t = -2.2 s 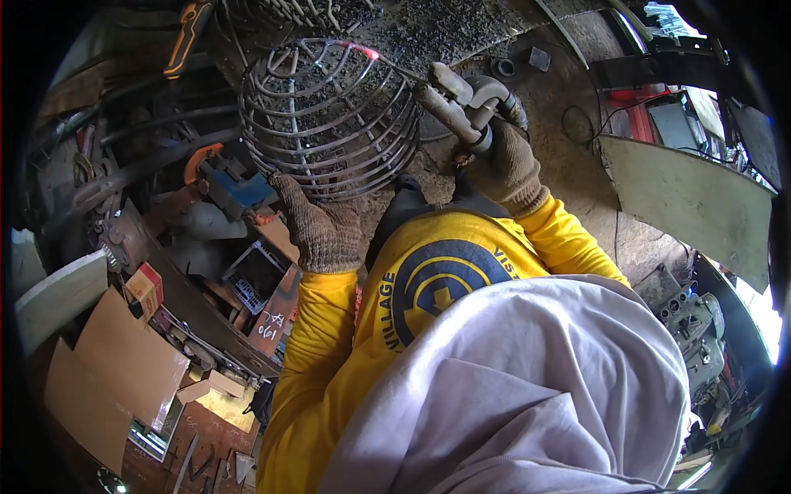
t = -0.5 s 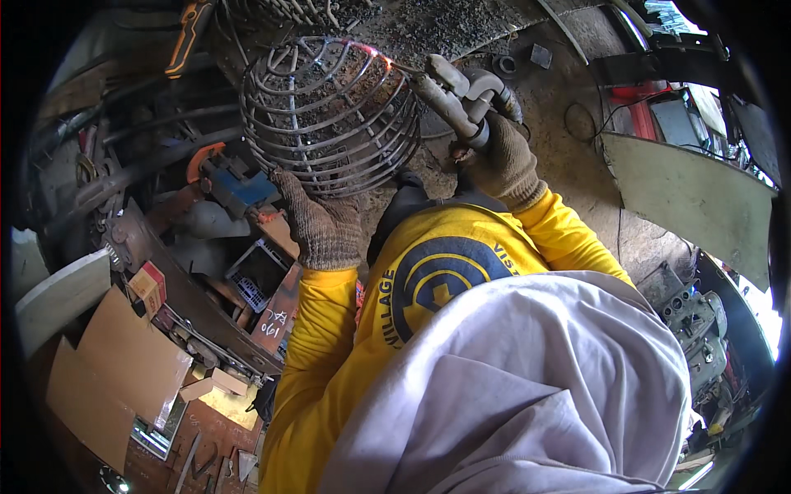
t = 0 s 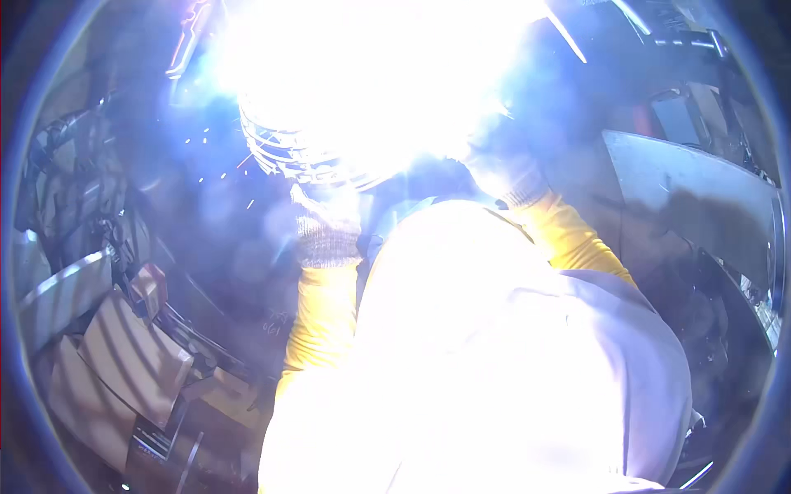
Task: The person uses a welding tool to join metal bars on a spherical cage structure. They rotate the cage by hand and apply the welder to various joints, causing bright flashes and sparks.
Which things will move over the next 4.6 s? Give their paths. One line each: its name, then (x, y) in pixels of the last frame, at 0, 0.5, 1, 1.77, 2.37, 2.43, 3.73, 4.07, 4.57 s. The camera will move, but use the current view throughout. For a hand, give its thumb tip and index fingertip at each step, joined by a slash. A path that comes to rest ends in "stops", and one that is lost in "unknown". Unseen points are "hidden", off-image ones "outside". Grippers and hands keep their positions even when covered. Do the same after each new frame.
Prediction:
left hand: (297, 187)/(326, 171) (276, 167)/(303, 138) (275, 171)/(294, 143) (292, 178)/(321, 167) (274, 170)/(295, 141) (275, 171)/(294, 145) (270, 172)/(289, 146) (271, 172)/(281, 149) (272, 171)/(278, 148)
right hand: (461, 149)/(459, 111) (460, 145)/(471, 104) (455, 151)/(466, 115) (459, 133)/(455, 95) (449, 151)/(465, 107) (448, 152)/(464, 111) (456, 142)/(471, 102) (446, 151)/(466, 111) (443, 146)/(462, 107)

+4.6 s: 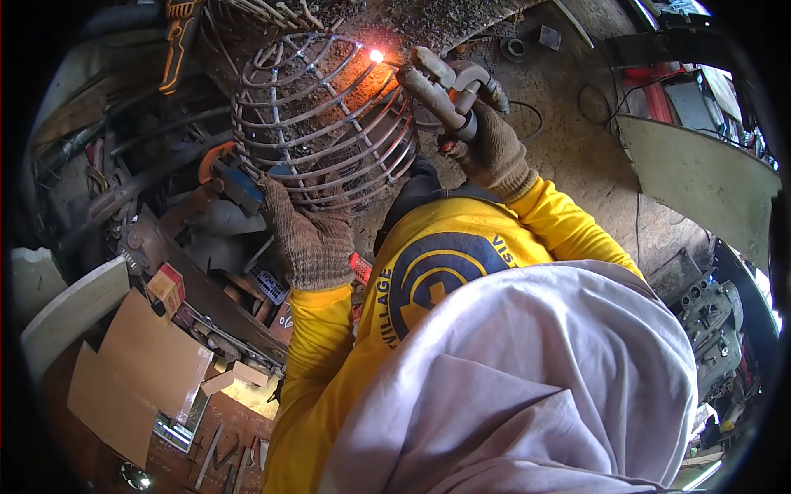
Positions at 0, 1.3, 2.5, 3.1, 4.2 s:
welding electrode holder: (444, 95) (451, 93) (456, 85) (490, 88) (449, 95)
right hand: (440, 143)/(458, 101) (453, 142)/(461, 92) (449, 141)/(470, 99) (476, 144)/(496, 109) (446, 153)/(467, 105)

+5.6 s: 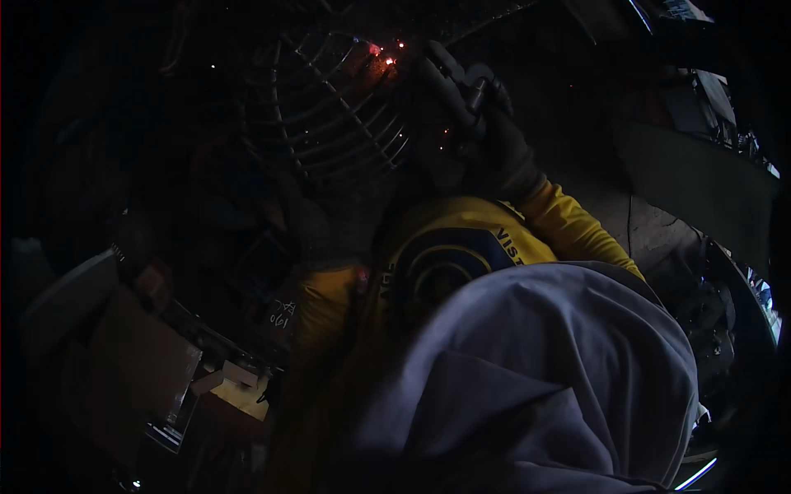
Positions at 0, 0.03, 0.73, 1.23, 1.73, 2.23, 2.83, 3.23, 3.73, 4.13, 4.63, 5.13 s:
spherical metal bar cage: (326, 111) (328, 110) (328, 110) (334, 106) (332, 108) (329, 108) (331, 111) (333, 107) (337, 106) (334, 107) (340, 103) (342, 105)
welding electrode holder: (455, 90) (456, 90) (465, 89) (472, 88) (458, 93) (459, 96) (464, 85) (459, 91) (456, 92) (459, 95) (468, 87) (459, 92)
left hand: (272, 170)/(294, 146) (274, 166)/(296, 142) (295, 172)/(329, 167) (270, 172)/(302, 147) (277, 168)/(297, 141) (284, 175)/(316, 161) (276, 172)/(289, 143) (275, 170)/(287, 147) (275, 166)/(293, 147) (279, 163)/(309, 151) (271, 172)/(293, 151) (279, 168)/(294, 148)
right hand: (462, 140)/(470, 97) (461, 141)/(470, 100) (455, 127)/(440, 92) (472, 141)/(485, 89) (452, 147)/(472, 105) (452, 143)/(441, 114) (461, 145)/(469, 103) (456, 148)/(471, 107) (453, 148)/(469, 105) (452, 141)/(453, 111) (467, 143)/(476, 97) (458, 148)/(474, 108)

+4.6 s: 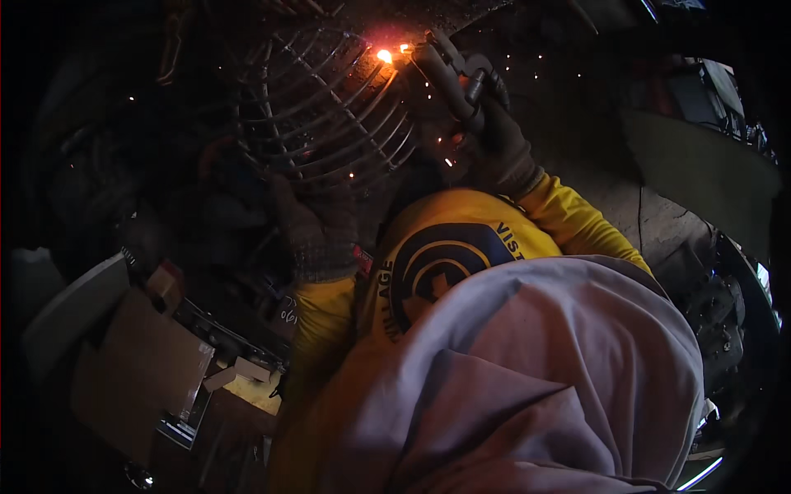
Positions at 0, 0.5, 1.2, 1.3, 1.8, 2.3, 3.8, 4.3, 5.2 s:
spherical metal bar cage: (325, 110) (328, 111) (331, 111) (330, 112) (329, 110) (327, 117) (274, 24) (287, 30) (282, 47)
welding electrode holder: (452, 82) (446, 87) (451, 88) (454, 86) (466, 76) (479, 77) (597, 77) (643, 96) (669, 44)
left hand: (263, 182)/(283, 161) (271, 178)/(285, 157) (284, 172)/(318, 172) (286, 176)/(316, 179) (268, 180)/(290, 170) (268, 174)/(289, 158) (183, 88)/(211, 59) (210, 77)/(232, 51) (629, 132)/(626, 106)
right hand: (455, 139)/(462, 91) (448, 144)/(463, 102) (448, 135)/(456, 120) (450, 137)/(453, 123) (466, 132)/(474, 90) (479, 137)/(489, 97) (574, 116)/(581, 94) (607, 137)/(613, 110) (641, 77)/(637, 58)

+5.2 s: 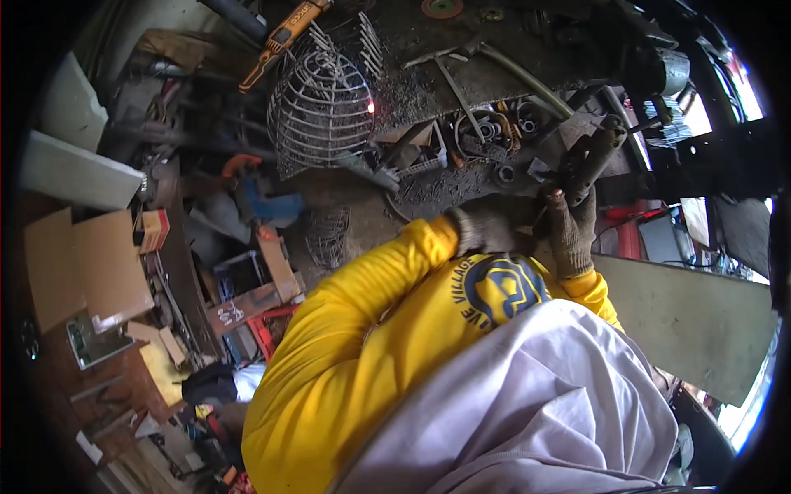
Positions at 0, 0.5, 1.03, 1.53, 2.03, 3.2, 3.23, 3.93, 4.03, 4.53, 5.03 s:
welding electrode holder: (591, 161) (609, 171) (618, 181) (622, 212) (607, 255) (594, 268) (594, 269) (590, 270) (593, 265) (585, 268) (586, 272)
left hand: (535, 236)/(541, 218) (580, 247)/(585, 221) (573, 242)/(567, 224) (537, 199)/(537, 188) (579, 43)/(573, 33) outside outside outside outside outside (622, 14)/(621, 9)
right hand: (554, 190)/(561, 177) (579, 212)/(622, 177) (593, 213)/(623, 183) (605, 231)/(629, 219) (591, 265)/(618, 257) (571, 264)/(590, 288) (570, 265)/(588, 288) (567, 267)/(588, 292) (568, 265)/(590, 290) (560, 266)/(580, 290) (562, 269)/(584, 296)

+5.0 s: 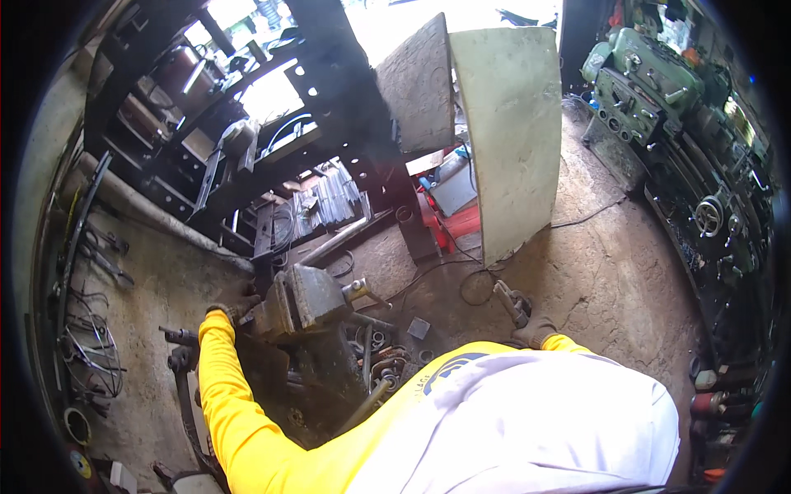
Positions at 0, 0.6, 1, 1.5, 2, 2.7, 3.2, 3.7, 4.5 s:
welding electrode holder: (512, 304) (508, 284) (481, 273) (467, 315) (506, 418) (505, 442) (497, 442) (501, 439) (517, 430)
long welding rod: hidden (204, 273) (380, 375) (457, 471) outside outside outside outside (495, 491)
left hand: (259, 296)/(252, 288) (162, 257)/(157, 242) (319, 375)/(292, 353) (502, 393)/(490, 383) (501, 474)/(486, 470) (497, 487)/(484, 485) (497, 487)/(484, 488) outside outside
right hand: (514, 333)/(532, 297) (514, 313)/(519, 280) (500, 295)/(485, 263) (499, 342)/(459, 313) (555, 423)/(503, 417) (556, 439)/(504, 436) (542, 447)/(500, 424) (544, 445)/(521, 436) (554, 438)/(528, 430)

